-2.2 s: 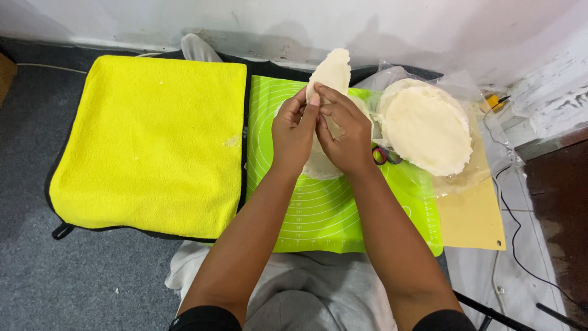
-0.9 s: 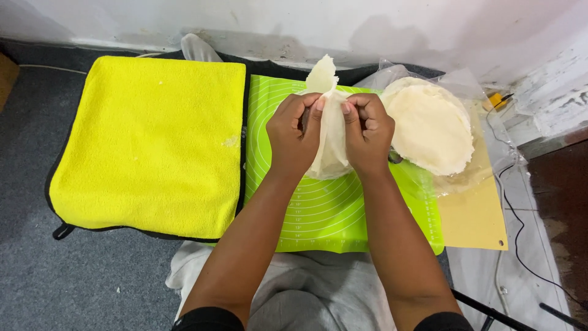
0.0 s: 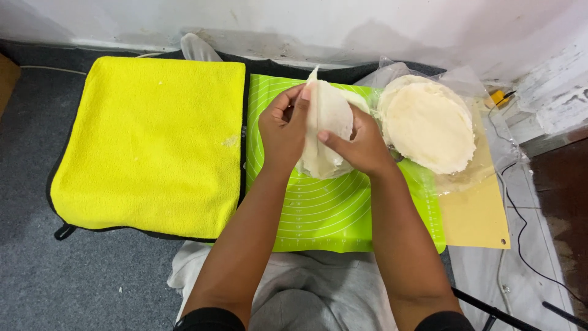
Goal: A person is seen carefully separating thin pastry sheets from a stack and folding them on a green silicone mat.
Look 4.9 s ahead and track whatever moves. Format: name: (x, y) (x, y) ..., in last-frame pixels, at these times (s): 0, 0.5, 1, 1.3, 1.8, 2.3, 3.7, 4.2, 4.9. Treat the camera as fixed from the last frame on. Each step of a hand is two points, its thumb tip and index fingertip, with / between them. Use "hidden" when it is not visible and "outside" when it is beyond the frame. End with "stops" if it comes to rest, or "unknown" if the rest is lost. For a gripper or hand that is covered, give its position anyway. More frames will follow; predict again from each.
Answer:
thin cream pastry sheets stuck together: (327, 115) (331, 97) (338, 99) (325, 105) (320, 95) (321, 98) (324, 96) (312, 98) (306, 93)
left hand: (304, 93)/(308, 88) (340, 113)/(328, 115) (314, 99)/(320, 100) (314, 97)/(311, 103) (300, 87)/(299, 95) (296, 87)/(301, 93) (327, 102)/(320, 116) (327, 103)/(314, 111) (324, 105)/(306, 116)
right hand: (324, 133)/(329, 113) (351, 99)/(348, 104) (364, 92)/(363, 97) (355, 108)/(336, 111) (337, 112)/(340, 117) (357, 97)/(356, 106) (347, 103)/(347, 104) (338, 111)/(342, 118) (335, 127)/(329, 126)

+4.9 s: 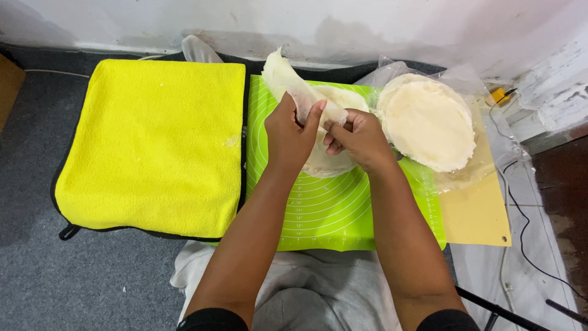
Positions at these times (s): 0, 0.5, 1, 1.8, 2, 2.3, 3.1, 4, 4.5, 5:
thin cream pastry sheets stuck together: (303, 94) (302, 98) (287, 99) (294, 103) (295, 103) (294, 105) (331, 111) (332, 108) (332, 106) (330, 111)
left hand: (321, 105)/(303, 116) (315, 97)/(302, 105) (305, 93)/(297, 105) (295, 90)/(293, 100) (291, 88)/(290, 99) (292, 89)/(293, 87) (318, 99)/(313, 96) (304, 92)/(300, 90) (299, 93)/(291, 88) (307, 100)/(302, 104)
right hand: (333, 127)/(327, 125) (333, 129)/(328, 127) (320, 134)/(311, 118) (315, 140)/(313, 135) (316, 144)/(318, 134) (355, 99)/(346, 115) (356, 96)/(356, 98) (365, 96)/(366, 98) (369, 96)/(370, 99) (357, 101)/(360, 96)

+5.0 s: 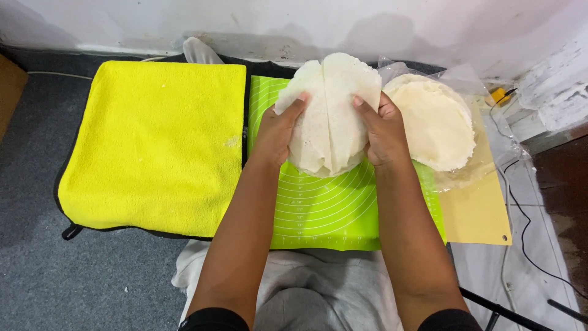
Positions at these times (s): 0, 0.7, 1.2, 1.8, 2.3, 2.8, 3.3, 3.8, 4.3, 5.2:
thin cream pastry sheets stuck together: (329, 110) (331, 106) (334, 97) (332, 100) (322, 97) (323, 97) (318, 94) stops
left hand: (306, 99)/(301, 103) (293, 89)/(291, 95) (282, 83)/(283, 89) (270, 82)/(285, 80) (314, 105)/(311, 104) (302, 92)/(304, 94) (317, 104)/(311, 100) (324, 111)/(318, 103) (326, 110)/(319, 102) (326, 120)/(320, 112)
right hand: (356, 100)/(359, 95) (372, 91)/(377, 89) (388, 87)/(390, 84) (397, 86)/(391, 82) (356, 95)/(351, 106) (356, 104)/(353, 100) (337, 110)/(337, 111) (347, 109)/(347, 123) (331, 113)/(338, 111) (340, 115)/(349, 119)

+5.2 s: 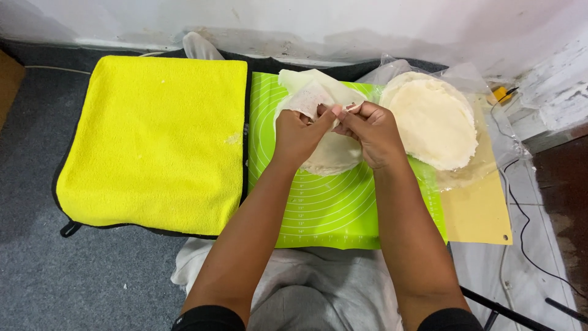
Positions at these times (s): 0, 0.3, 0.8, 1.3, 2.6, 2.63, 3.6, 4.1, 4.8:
left hand: (326, 118)/(320, 110) (330, 117)/(319, 123) (322, 116)/(320, 123) (325, 116)/(320, 114) (327, 116)/(326, 115) (327, 116)/(326, 115) (326, 111)/(325, 108) (324, 98)/(327, 115) (328, 112)/(324, 113)
right hand: (341, 113)/(349, 117) (340, 112)/(344, 120) (339, 108)/(343, 115) (343, 108)/(343, 117) (348, 103)/(347, 117) (349, 102)/(346, 116) (353, 102)/(347, 110) (351, 101)/(345, 107) (338, 108)/(340, 118)

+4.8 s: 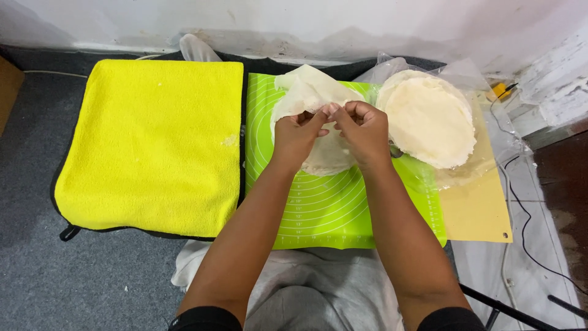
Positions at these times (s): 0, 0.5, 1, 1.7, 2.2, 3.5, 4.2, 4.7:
thin cream pastry sheets stuck together: (314, 89) (315, 89) (312, 89) (313, 89) (312, 91) (318, 98) (324, 96) (323, 99)
left hand: (325, 111)/(321, 112) (329, 116)/(323, 122) (328, 111)/(325, 119) (325, 112)/(321, 110) (326, 113)/(323, 115) (321, 116)/(325, 125) (306, 106)/(301, 103) (327, 107)/(318, 115)
right hand: (335, 107)/(337, 118) (344, 108)/(340, 117) (341, 109)/(335, 116) (348, 105)/(341, 115) (336, 109)/(336, 120) (349, 105)/(348, 118) (356, 100)/(355, 100) (351, 101)/(352, 104)

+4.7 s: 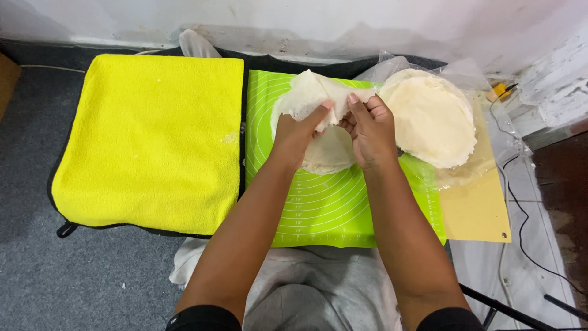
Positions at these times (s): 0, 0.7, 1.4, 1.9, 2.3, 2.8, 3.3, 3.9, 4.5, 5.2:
thin cream pastry sheets stuck together: (323, 95) (320, 96) (318, 92) (313, 92) (316, 88) (322, 89) (318, 88) stops
left hand: (328, 103)/(318, 111) (326, 102)/(314, 101) (321, 107)/(313, 95) (330, 103)/(316, 75) (325, 106)/(322, 92) (318, 105)/(316, 91) (329, 104)/(321, 88) (318, 97)/(306, 83) (310, 95)/(298, 81) (315, 103)/(307, 83)
right hand: (352, 98)/(352, 100) (365, 89)/(356, 104) (358, 101)/(362, 87) (345, 106)/(336, 87) (353, 100)/(352, 83) (356, 97)/(361, 84) (346, 101)/(354, 85) (330, 109)/(333, 102) (344, 102)/(350, 101) (348, 99)/(355, 89)

